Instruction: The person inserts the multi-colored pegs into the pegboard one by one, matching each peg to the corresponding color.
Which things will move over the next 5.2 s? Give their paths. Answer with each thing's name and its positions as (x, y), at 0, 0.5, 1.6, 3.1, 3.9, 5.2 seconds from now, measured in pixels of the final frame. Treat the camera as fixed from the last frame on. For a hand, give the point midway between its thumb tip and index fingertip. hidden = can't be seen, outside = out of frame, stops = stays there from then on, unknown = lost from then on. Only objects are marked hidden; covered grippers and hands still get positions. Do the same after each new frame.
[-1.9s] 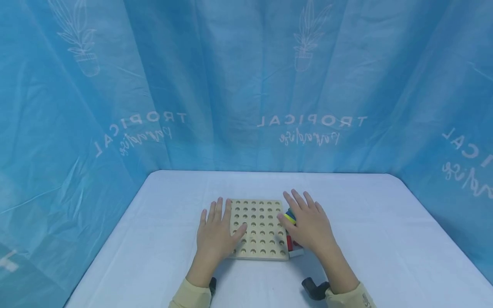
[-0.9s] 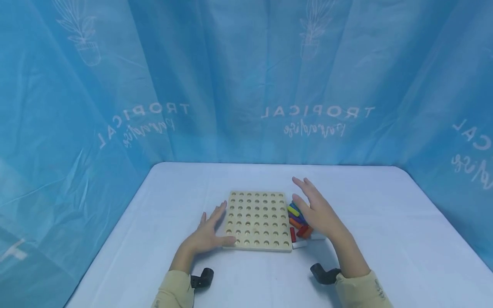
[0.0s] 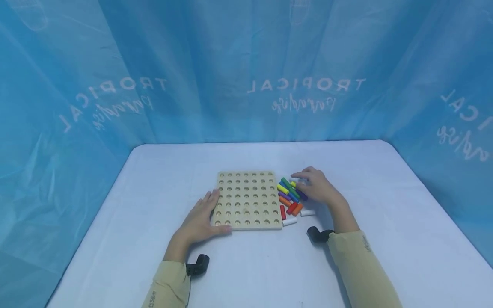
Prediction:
yellow peg: (293, 184) (294, 182) (294, 177) (289, 163) (278, 159) (271, 166)
right hand: (295, 180) (295, 183) (293, 176) (288, 162) (277, 158) (271, 165)

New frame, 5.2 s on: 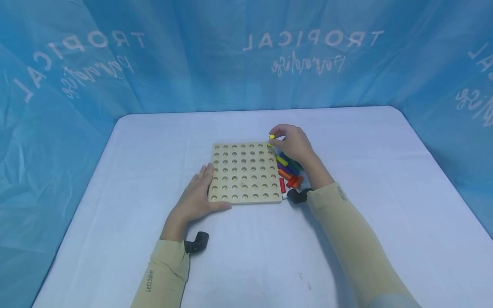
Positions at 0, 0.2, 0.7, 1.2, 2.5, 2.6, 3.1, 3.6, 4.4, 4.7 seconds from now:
right hand: (270, 138) (270, 139) (269, 139) (269, 141) (269, 140) (269, 139) (273, 131) (287, 129) (281, 150) (280, 155)

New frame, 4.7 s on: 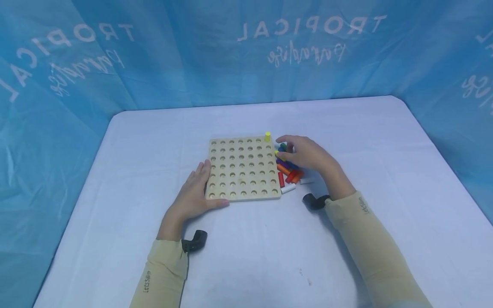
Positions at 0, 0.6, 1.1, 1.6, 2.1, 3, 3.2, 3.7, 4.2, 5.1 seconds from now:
yellow peg: (279, 154) (280, 154) (279, 154) (280, 148) (283, 139) (277, 127) (274, 127) (265, 129) (260, 132) (259, 135)
right hand: (278, 150) (277, 156) (278, 156) (279, 150) (281, 139) (277, 127) (274, 127) (265, 128) (260, 131) (259, 136)

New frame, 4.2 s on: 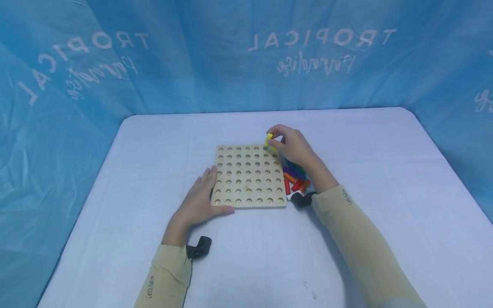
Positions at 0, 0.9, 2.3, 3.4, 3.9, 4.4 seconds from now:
right hand: (268, 138) (266, 143) (265, 145) (268, 142) (272, 136) (282, 129)

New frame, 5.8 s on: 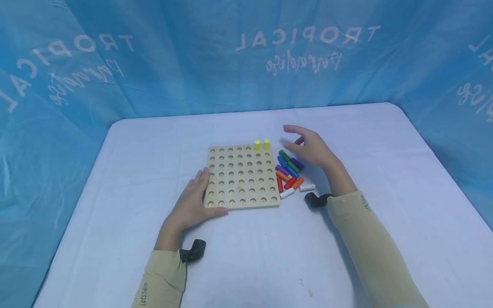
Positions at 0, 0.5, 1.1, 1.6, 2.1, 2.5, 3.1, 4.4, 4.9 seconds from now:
green peg: (284, 155) (284, 155) (284, 155) (284, 155) (283, 153) (283, 153) (283, 151) (279, 143) (274, 145)
right hand: (284, 136) (284, 139) (283, 146) (283, 149) (282, 152) (283, 155) (283, 152) (279, 143) (274, 145)

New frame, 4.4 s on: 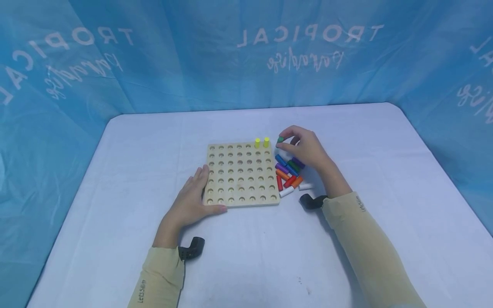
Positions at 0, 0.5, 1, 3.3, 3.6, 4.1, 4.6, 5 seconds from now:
green peg: (280, 141) (275, 143) (270, 145) (268, 148) stops
right hand: (280, 142) (274, 144) (271, 146) (268, 150) (268, 149) (274, 142) (286, 142) (289, 152)

